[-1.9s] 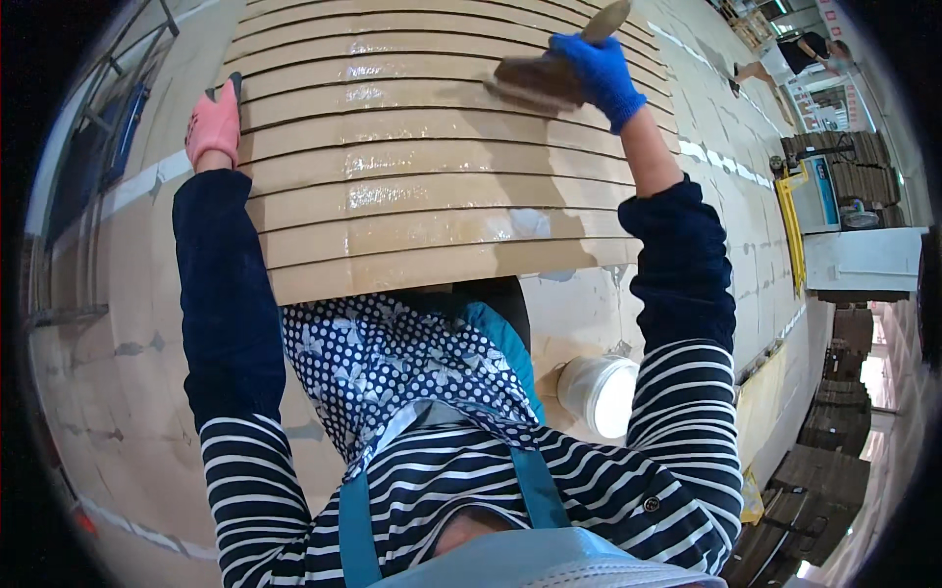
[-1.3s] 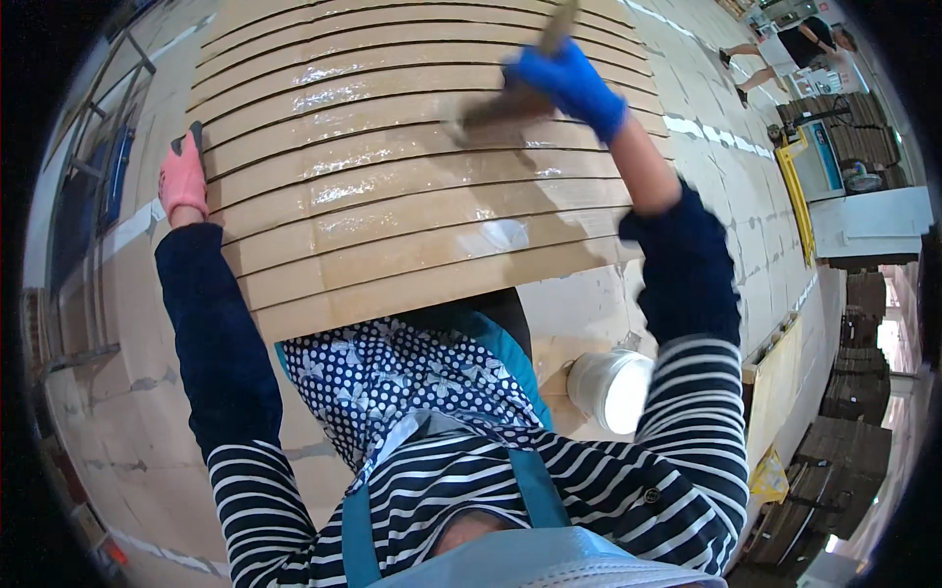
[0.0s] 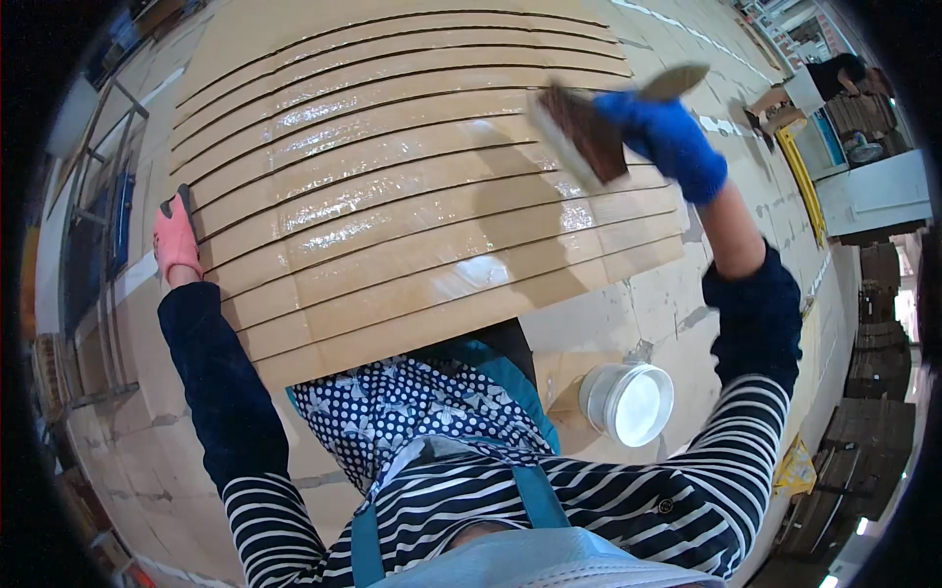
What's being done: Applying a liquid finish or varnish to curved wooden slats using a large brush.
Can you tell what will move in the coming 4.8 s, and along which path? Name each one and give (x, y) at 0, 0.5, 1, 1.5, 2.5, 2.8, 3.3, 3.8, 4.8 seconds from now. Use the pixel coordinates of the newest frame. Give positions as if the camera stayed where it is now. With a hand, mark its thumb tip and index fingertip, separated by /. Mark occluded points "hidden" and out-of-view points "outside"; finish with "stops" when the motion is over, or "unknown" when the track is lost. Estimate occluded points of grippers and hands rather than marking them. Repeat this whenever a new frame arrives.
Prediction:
wide wooden-handled brush: (603, 125) (556, 153) (549, 105) (406, 66) (582, 180) (569, 190) (627, 259) (585, 128) (541, 269)
left hand: (180, 188)/(176, 198) (175, 194)/(173, 204) (177, 194)/(170, 204) (184, 179)/(175, 194) (176, 183)/(170, 196) (176, 182)/(169, 195) (182, 174)/(171, 189) (183, 172)/(174, 186) (189, 169)/(175, 186)
right hand: (608, 109)/(597, 101) (543, 140)/(541, 142) (556, 79)/(548, 84) (406, 30)/(416, 41) (578, 144)/(574, 148) (579, 165)/(573, 172) (644, 244)/(642, 226) (610, 83)/(604, 94) (552, 266)/(551, 264)

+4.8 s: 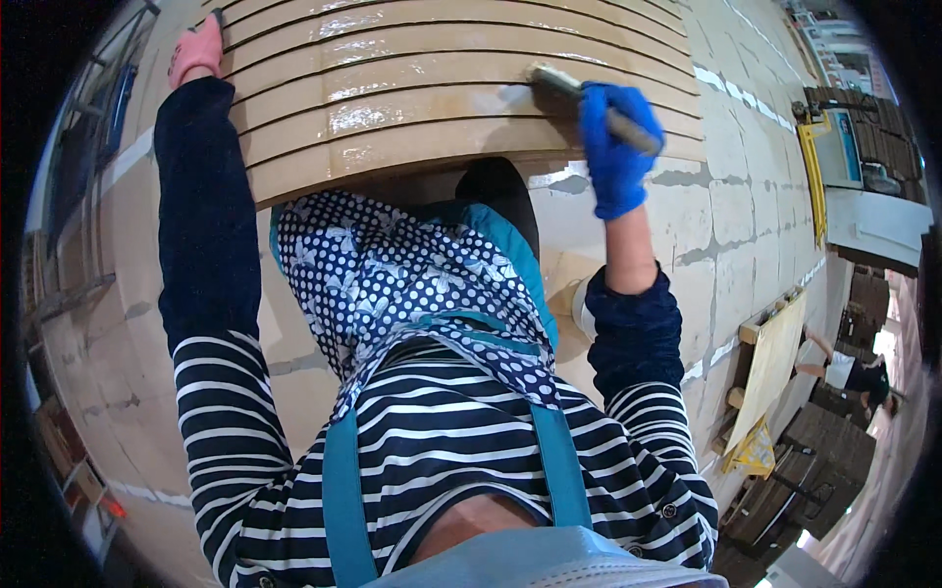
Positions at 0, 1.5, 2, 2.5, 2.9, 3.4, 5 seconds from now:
wide wooden-handled brush: (586, 103) (383, 125) (405, 68) (527, 8) (503, 55) (557, 92) (560, 270)
left hand: (216, 14)/(193, 38) (215, 22)/(197, 44) (218, 20)/(199, 43) (214, 17)/(198, 38) (209, 19)/(192, 38) (206, 21)/(188, 40) (185, 189)/(187, 219)
right hand: (597, 102)/(596, 100) (371, 111)/(378, 110) (410, 72)/(414, 66) (528, 6)/(521, 3) (493, 43)/(502, 32) (540, 60)/(546, 59) (629, 219)/(619, 213)

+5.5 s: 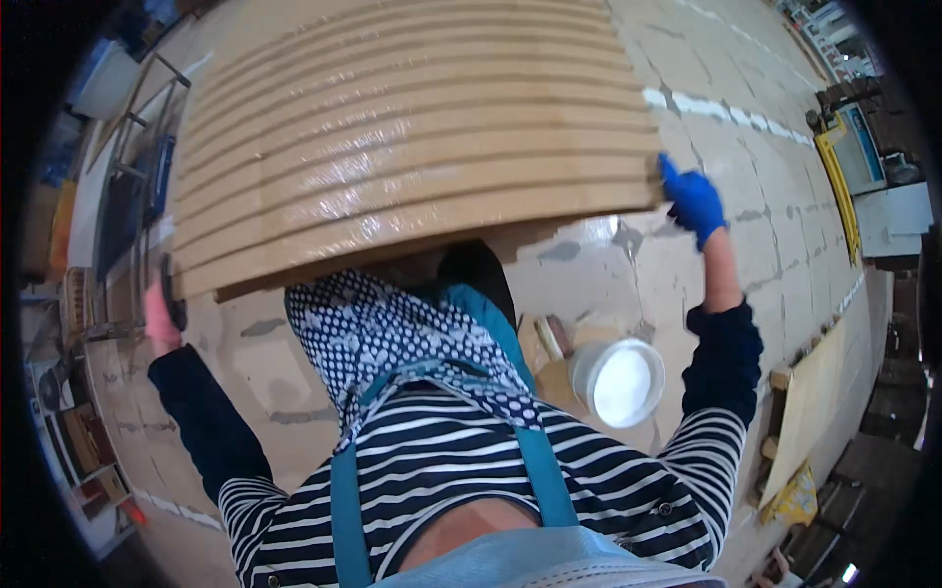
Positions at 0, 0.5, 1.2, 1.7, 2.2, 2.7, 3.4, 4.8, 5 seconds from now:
fanned stack of brown cardboard sheets: (405, 110) (413, 152) (404, 154) (409, 134) (415, 161) (418, 142) (416, 155) (401, 130) (405, 131)
left hand: (157, 270)/(167, 264) (177, 284)/(174, 281) (189, 267)/(189, 285) (180, 259)/(193, 277) (195, 252)/(195, 269) (200, 267)/(212, 286) (209, 271)/(194, 265) (213, 207)/(216, 210) (213, 215)/(215, 215)
right hand: (659, 171)/(667, 193) (663, 167)/(655, 174) (664, 162)/(663, 194) (674, 163)/(677, 185) (658, 159)/(653, 176) (686, 175)/(680, 194) (668, 175)/(672, 169) (628, 103)/(633, 123) (635, 105)/(635, 127)

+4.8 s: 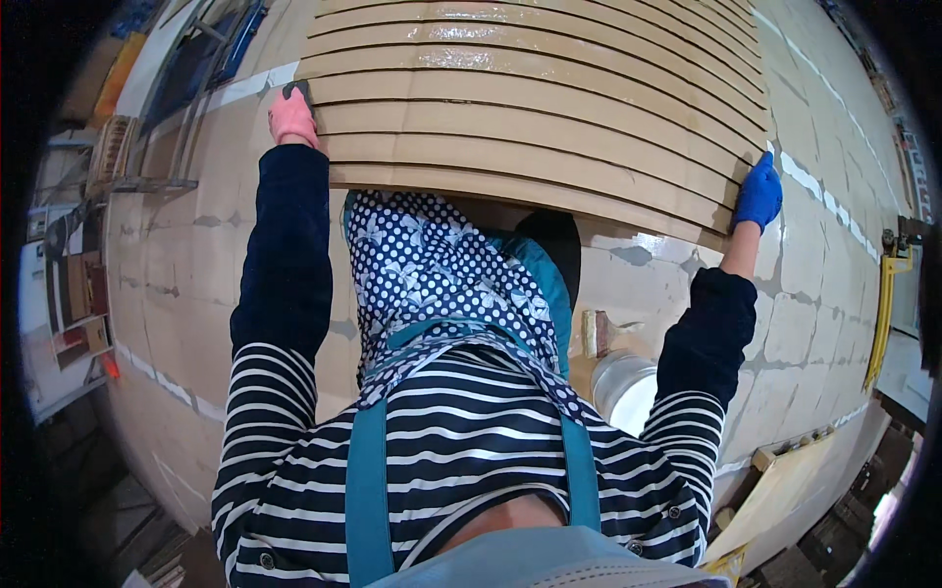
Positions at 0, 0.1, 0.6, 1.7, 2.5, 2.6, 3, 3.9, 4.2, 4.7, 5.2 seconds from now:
fanned stack of brown cardboard sheets: (530, 73) (535, 76) (544, 67) (555, 75) (585, 78) (606, 80) (571, 82) (533, 83) (541, 94) (575, 88) (586, 77)
left hand: (302, 80)/(304, 84) (300, 87)/(302, 89) (295, 88)/(290, 89) (295, 74)/(292, 77) (243, 111)/(259, 131) (247, 111)/(263, 104) (267, 103)/(270, 102) (280, 92)/(275, 102) (291, 122)/(289, 133) (274, 111)/(279, 124) (284, 110)/(279, 126)
right hand: (764, 153)/(757, 172) (769, 158)/(758, 176) (772, 158)/(766, 169) (759, 140)/(758, 155) (794, 209)/(773, 224) (798, 220)/(777, 219) (773, 199)/(759, 209) (768, 191)/(770, 194) (753, 221)/(757, 205) (768, 206)/(752, 228) (757, 202)/(749, 224)

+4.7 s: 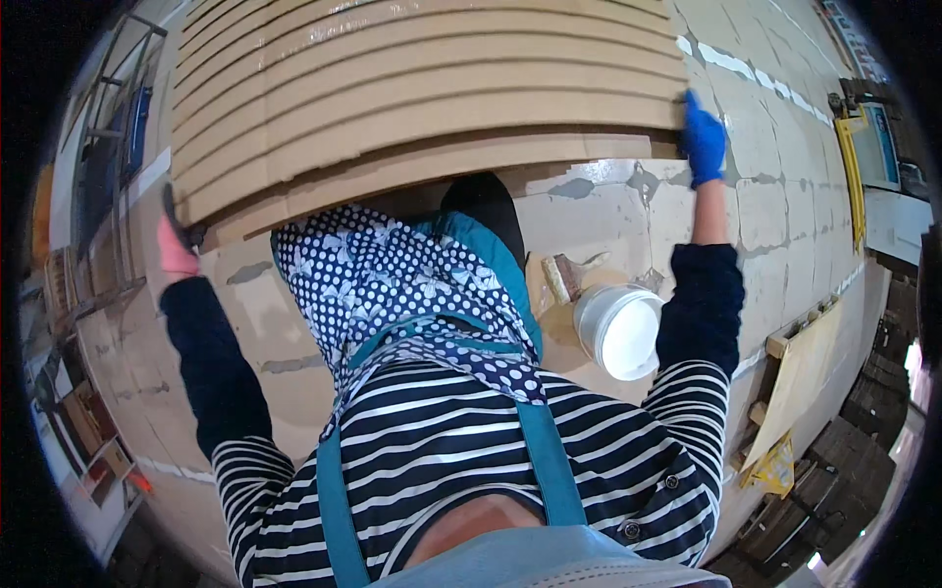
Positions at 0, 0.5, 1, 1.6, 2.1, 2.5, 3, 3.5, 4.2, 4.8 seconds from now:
wide wooden-handled brush: (567, 275) (567, 275) (567, 275) (567, 275) (567, 275) (563, 265) (557, 287) (647, 346) (660, 374) (683, 320)
fanned stack of brown cardboard sheets: (419, 51) (427, 39) (418, 22) (414, 37) (403, 39) stops
left hand: (171, 195)/(182, 203) (180, 189)/(183, 204) (183, 183)/(184, 198) (183, 156)/(191, 167) (177, 129)/(172, 131) (185, 119)/(171, 134) (181, 111)/(163, 138) (182, 109)/(163, 120) (204, 114)/(200, 97) (183, 105)/(183, 116)
right hand: (688, 96)/(680, 123) (676, 95)/(676, 121) (680, 94)/(684, 120) (667, 72)/(665, 85) (575, 257)/(576, 257) (575, 252)/(587, 260) (557, 287)/(563, 285) (651, 345)/(650, 346) (664, 385)/(659, 382) (675, 319)/(690, 312)

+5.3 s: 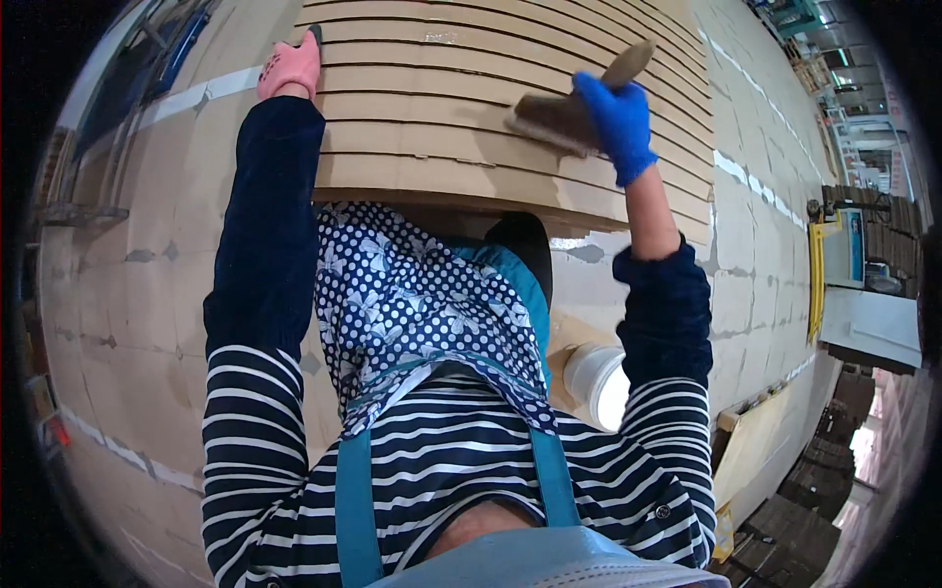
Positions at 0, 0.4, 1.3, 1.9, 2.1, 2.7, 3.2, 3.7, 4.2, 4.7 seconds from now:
wide wooden-handled brush: (574, 113) (510, 29) outside (430, 63) (437, 186) (638, 96) (565, 24) (679, 172) (686, 82) (674, 92)
left hand: (309, 30)/(282, 50) (317, 32)/(286, 53) (322, 25)/(289, 46) (315, 31)/(289, 50) (312, 31)/(284, 48) (307, 37)/(272, 55) (304, 37)/(268, 55) (297, 41)/(261, 56) stops
right hand: (586, 88)/(587, 98) (521, 17)/(528, 29) outside/(496, 5) (450, 94)/(465, 98) (445, 150)/(464, 156) (629, 85)/(629, 86) (567, 13)/(574, 18) (667, 166)/(663, 157) (674, 89)/(668, 90) (666, 86)/(660, 91)

